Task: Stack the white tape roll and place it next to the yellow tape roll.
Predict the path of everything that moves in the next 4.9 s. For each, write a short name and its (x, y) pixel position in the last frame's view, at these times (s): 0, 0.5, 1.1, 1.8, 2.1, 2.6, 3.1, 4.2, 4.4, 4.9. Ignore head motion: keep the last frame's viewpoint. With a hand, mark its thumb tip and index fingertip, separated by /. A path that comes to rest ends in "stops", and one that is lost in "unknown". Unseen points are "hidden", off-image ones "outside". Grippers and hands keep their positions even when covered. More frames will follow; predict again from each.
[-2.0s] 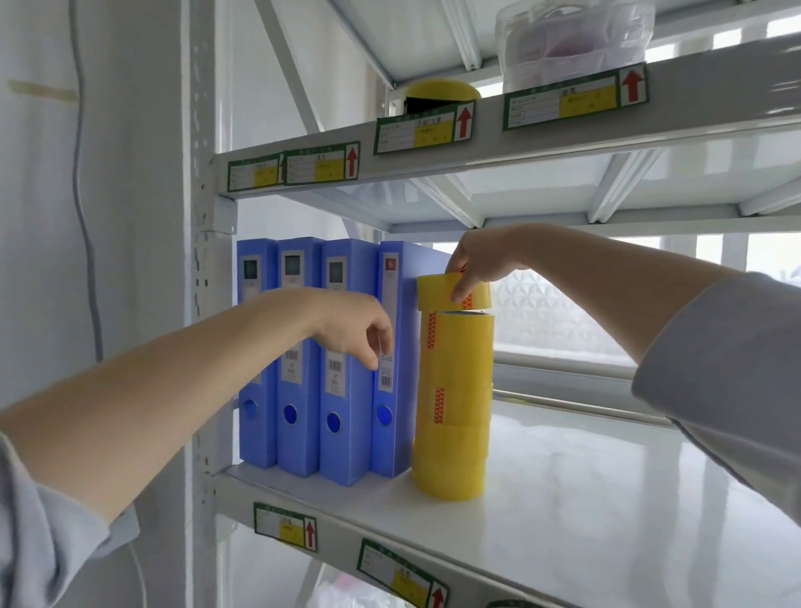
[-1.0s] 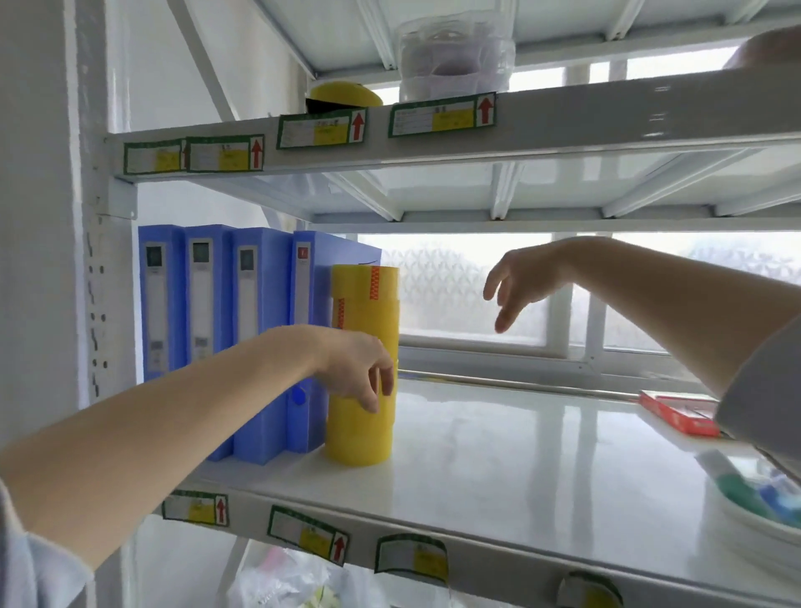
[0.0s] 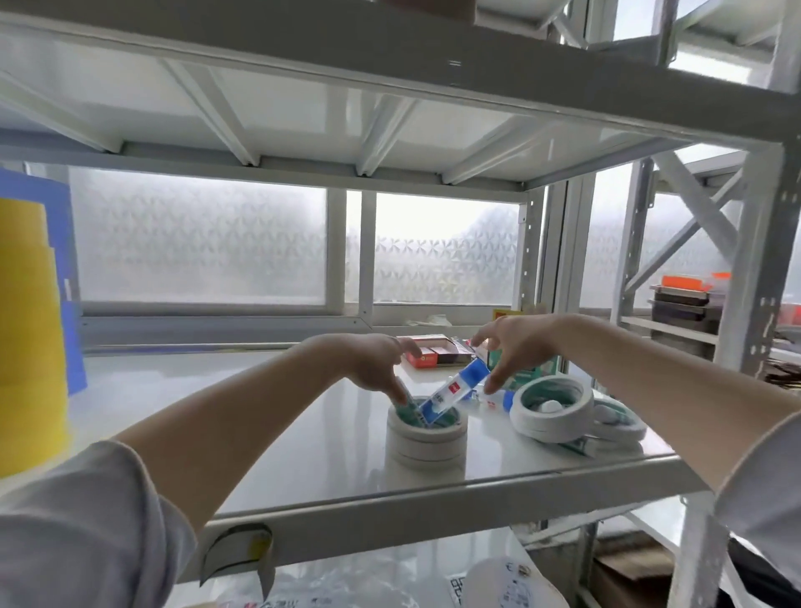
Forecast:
stack of white tape rolls: (427, 436) (427, 436) (427, 436) (427, 436) (427, 436) (432, 445) (432, 442) (147, 448) stops
green and white glue stick: (408, 411) (407, 404) (435, 364) (435, 374) (434, 366) stops
blue-capped clear glue bottle: (453, 391) (450, 390) (477, 360) (475, 365) (478, 350) stops
left hand: (413, 401)/(422, 355) (417, 389)/(412, 385) (442, 347)/(447, 340) (441, 363)/(445, 345) (424, 351)/(425, 324) (426, 461)/(418, 442) (426, 461)/(430, 440) (105, 469)/(115, 446) (99, 478)/(109, 440) (92, 470)/(121, 443)
right hand: (480, 391)/(468, 343) (461, 384)/(455, 370) (476, 347)/(480, 339) (467, 346)/(474, 339) (476, 331)/(484, 309) (442, 439)/(430, 416) (447, 461)/(438, 441) (138, 458)/(131, 437) (133, 462)/(119, 441) (144, 458)/(132, 434)

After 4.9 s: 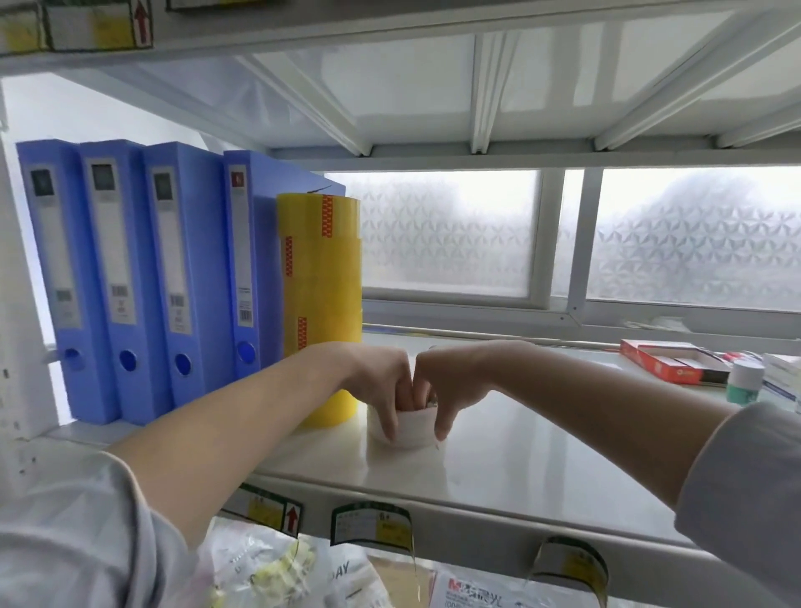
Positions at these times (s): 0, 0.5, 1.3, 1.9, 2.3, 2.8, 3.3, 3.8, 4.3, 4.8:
pair of white tape rolls: hidden hidden outside outside outside (799, 421) (516, 442) (449, 385) (397, 366) (397, 378)
left hand: (400, 438)/(411, 416) (574, 451)/(572, 413) outside outside outside (740, 446)/(731, 420) (480, 462)/(480, 441) (420, 404)/(418, 387) (376, 384)/(380, 366) (374, 393)/(376, 380)
right hand: (436, 436)/(416, 409) (649, 452)/(604, 403) outside outside outside outside (548, 467)/(525, 433) (479, 412)/(470, 386) (423, 389)/(417, 368) (421, 402)/(418, 374)

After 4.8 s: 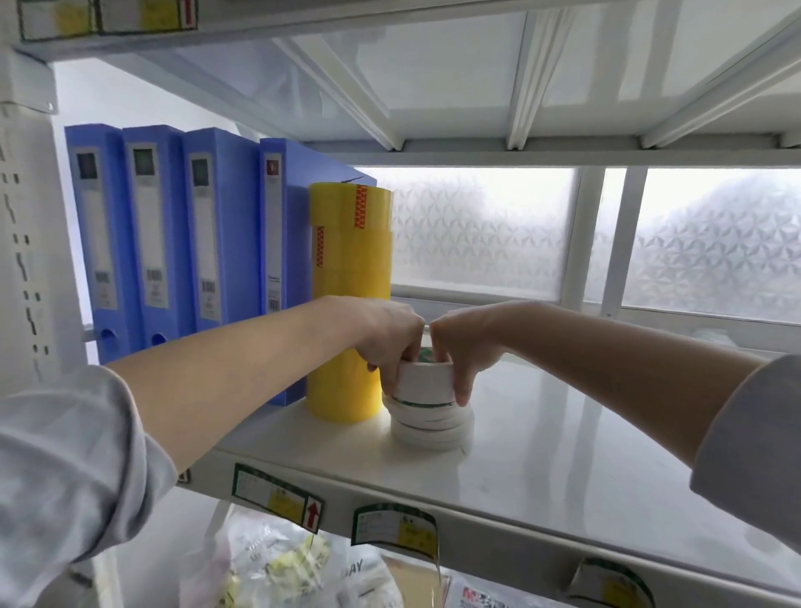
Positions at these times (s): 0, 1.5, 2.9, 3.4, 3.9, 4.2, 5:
pair of white tape rolls: (424, 377) (423, 389) (431, 393) (431, 394) (434, 387) (434, 388) (437, 370)
left hand: (400, 391)/(401, 378) (410, 404)/(420, 388) (406, 423)/(418, 397) (411, 429)/(421, 402) (420, 410)/(419, 392) (421, 407)/(419, 390) (456, 357)/(468, 334)
right hand: (448, 404)/(445, 375) (438, 420)/(409, 390) (449, 426)/(423, 389) (440, 433)/(423, 395) (442, 407)/(436, 384) (445, 407)/(438, 386) (526, 362)/(501, 331)

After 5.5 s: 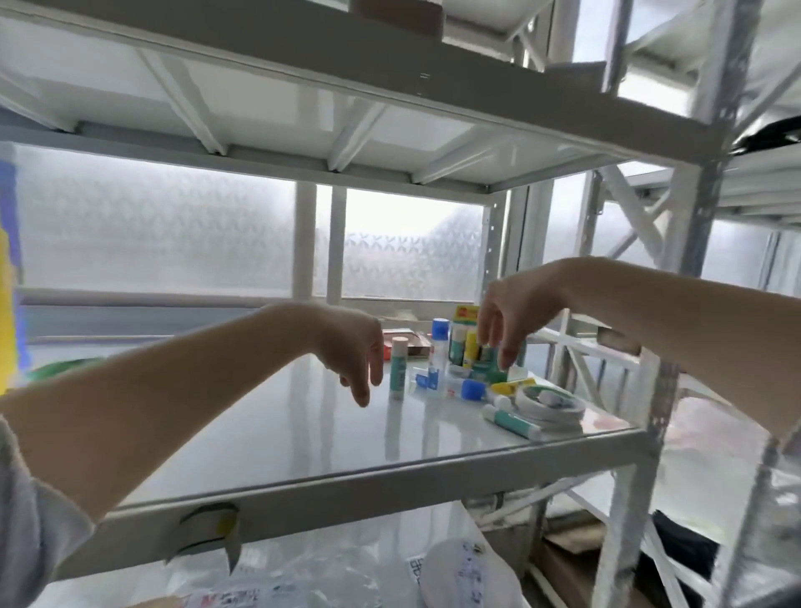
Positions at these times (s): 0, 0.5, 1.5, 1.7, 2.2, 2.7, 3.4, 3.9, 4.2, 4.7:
white tape roll: (549, 406) (549, 406) (557, 405) (554, 407) (555, 357) (446, 345) (302, 399) (302, 401) (299, 389) (204, 397)
green and white glue stick: (552, 400) (552, 400) (583, 355) (591, 363) (611, 383) (500, 409) (443, 385) (439, 396) stops
green and white glue stick: (512, 422) (512, 422) (512, 422) (512, 422) (512, 422) (512, 422) (463, 409) (433, 401) stops
left hand: (369, 404)/(377, 385) (515, 395)/(519, 375) (543, 427)/(548, 411) (547, 428)/(547, 413) (544, 375)/(550, 362) (435, 368)/(434, 359) (289, 428)/(275, 418) (293, 429)/(287, 421) (288, 419)/(276, 410) (183, 420)/(176, 419)
right hand: (498, 372)/(479, 348) (594, 407)/(577, 379) (587, 371)/(579, 368) (597, 376)/(590, 376) (606, 388)/(620, 388) (491, 415)/(503, 413) (450, 388)/(449, 381) (437, 407)/(449, 399) (389, 391)/(393, 376) (234, 415)/(216, 401)

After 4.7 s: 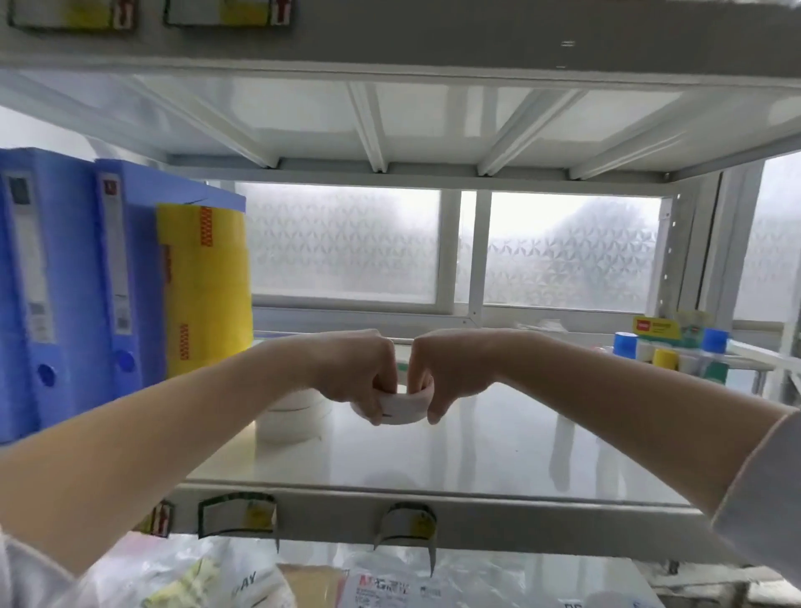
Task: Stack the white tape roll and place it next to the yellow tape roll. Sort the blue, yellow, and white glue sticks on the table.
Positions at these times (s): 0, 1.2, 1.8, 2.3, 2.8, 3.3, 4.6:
white tape roll: (400, 399) (301, 355) (297, 364) (299, 363) (295, 350) stops
left hand: (382, 417)/(377, 416) (271, 370)/(283, 358) (273, 389)/(284, 363) (276, 396)/(294, 367) (288, 359)/(306, 341) (479, 377)/(470, 363) (575, 404)/(570, 383)
right hand: (424, 418)/(405, 402) (308, 379)/(301, 360) (305, 380)/(296, 363) (309, 383)/(290, 366) (327, 355)/(307, 332) (583, 378)/(560, 352) (643, 445)/(638, 424)

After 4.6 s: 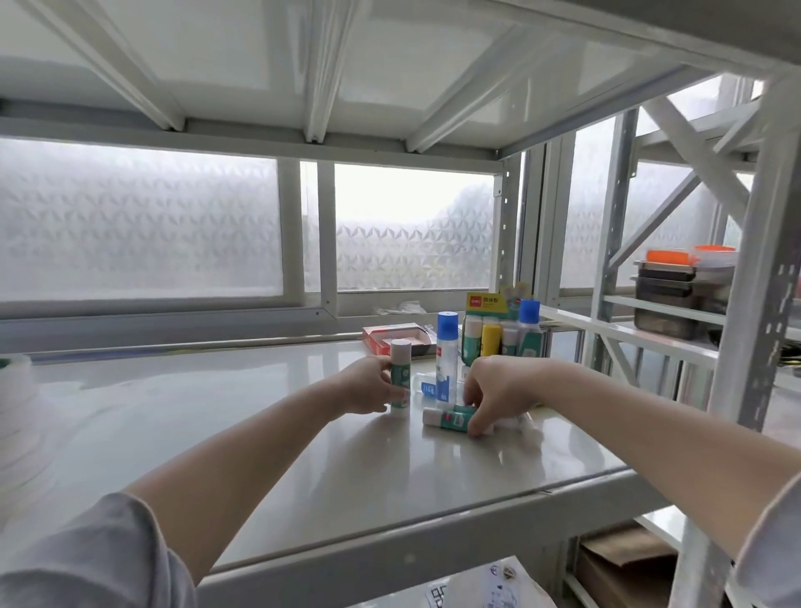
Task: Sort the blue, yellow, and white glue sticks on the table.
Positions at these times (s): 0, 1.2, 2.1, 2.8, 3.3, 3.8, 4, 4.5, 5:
green and white glue stick: (400, 372) (482, 386) (475, 384) stops
blue-capped clear glue bottle: (447, 357) (447, 357) (447, 357) (434, 355) (273, 313) (83, 411) (74, 426) (90, 423) (112, 412)
blue-capped clear glue bottle: (438, 391) (438, 391) (438, 391) (462, 384) (372, 303) (87, 392) (49, 420) (70, 429) (94, 419)
green and white glue stick: (458, 412) (515, 385) (541, 412) stops
green and white glue stick: (452, 421) hidden (518, 427) stops
left hand: (404, 397)/(403, 372) (493, 403)/(484, 385) (448, 390)/(429, 359) (447, 372)/(434, 359) (296, 333)/(284, 316) (133, 431)/(111, 421) (126, 447)/(112, 427) (128, 481)/(139, 446) (147, 466)/(150, 434)
right hand: (464, 433)/(464, 408) (530, 401)/(536, 399) (500, 376)/(504, 367) (489, 396)/(487, 385) (398, 270)/(401, 272) (163, 334)/(180, 338) (125, 358)/(147, 361) (133, 453)/(134, 432) (151, 454)/(155, 430)

